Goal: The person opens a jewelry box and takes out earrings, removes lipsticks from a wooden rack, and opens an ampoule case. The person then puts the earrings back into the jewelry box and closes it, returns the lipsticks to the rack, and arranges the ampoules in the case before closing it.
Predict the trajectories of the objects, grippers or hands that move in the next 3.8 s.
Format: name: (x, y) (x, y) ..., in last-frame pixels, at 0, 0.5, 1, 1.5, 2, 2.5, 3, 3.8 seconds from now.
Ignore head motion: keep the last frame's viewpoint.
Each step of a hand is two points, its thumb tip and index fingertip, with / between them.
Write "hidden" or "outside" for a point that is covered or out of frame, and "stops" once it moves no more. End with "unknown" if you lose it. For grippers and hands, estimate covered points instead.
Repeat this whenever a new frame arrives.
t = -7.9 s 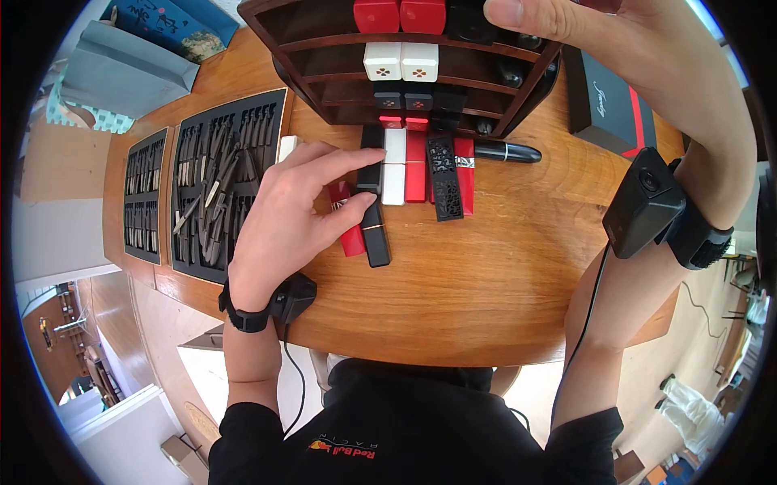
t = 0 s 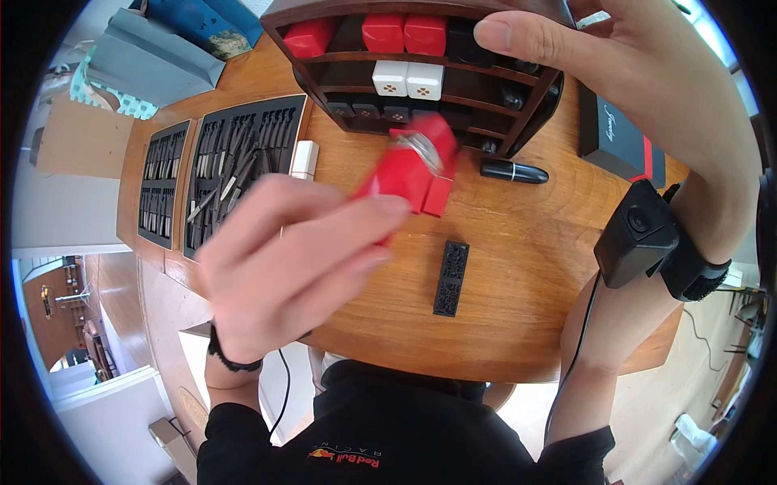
black carved lipstick: (452, 279) (452, 279) (452, 279) (453, 272) (451, 235) (473, 168) (489, 104) (488, 99)
red lipstick with silver band: (407, 172) (325, 61) (340, 36) stops
left hand: (381, 260)/(385, 211) (311, 119)/(328, 76) (365, 122)/(342, 116) (437, 320)/(463, 285) (427, 284)/(442, 226) (454, 238)/(488, 180) (453, 129)/(462, 115) (472, 198)/(479, 175)

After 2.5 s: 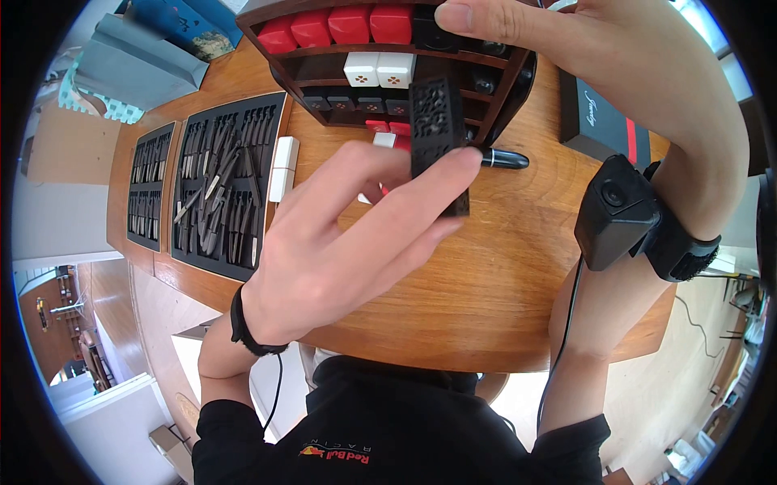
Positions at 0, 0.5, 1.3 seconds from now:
black carved lipstick: (437, 145) (451, 83) (452, 78)
left hand: (429, 223)/(459, 161) (425, 114)/(432, 99) (451, 185)/(458, 163)
right hand: (426, 34)/outside (464, 23)/outside (416, 7)/outside

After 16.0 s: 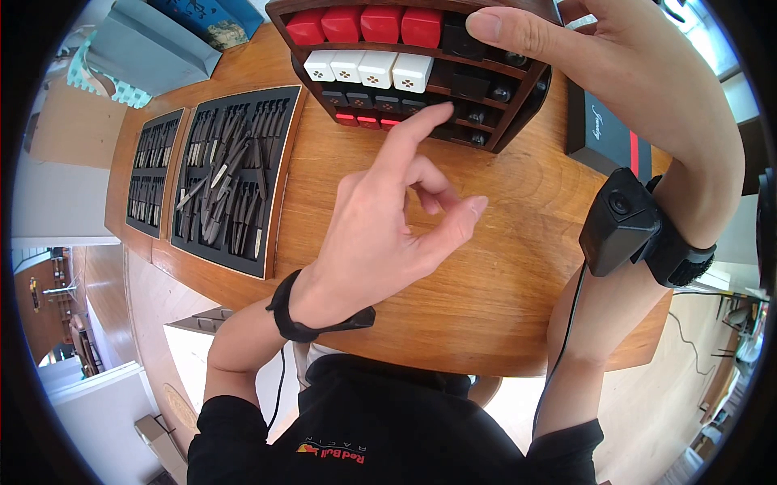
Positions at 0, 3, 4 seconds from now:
left hand: (473, 214)/(442, 107) (475, 219)/(425, 73) (491, 206)/(422, 126)
right hand: (455, 40)/outside outside outside

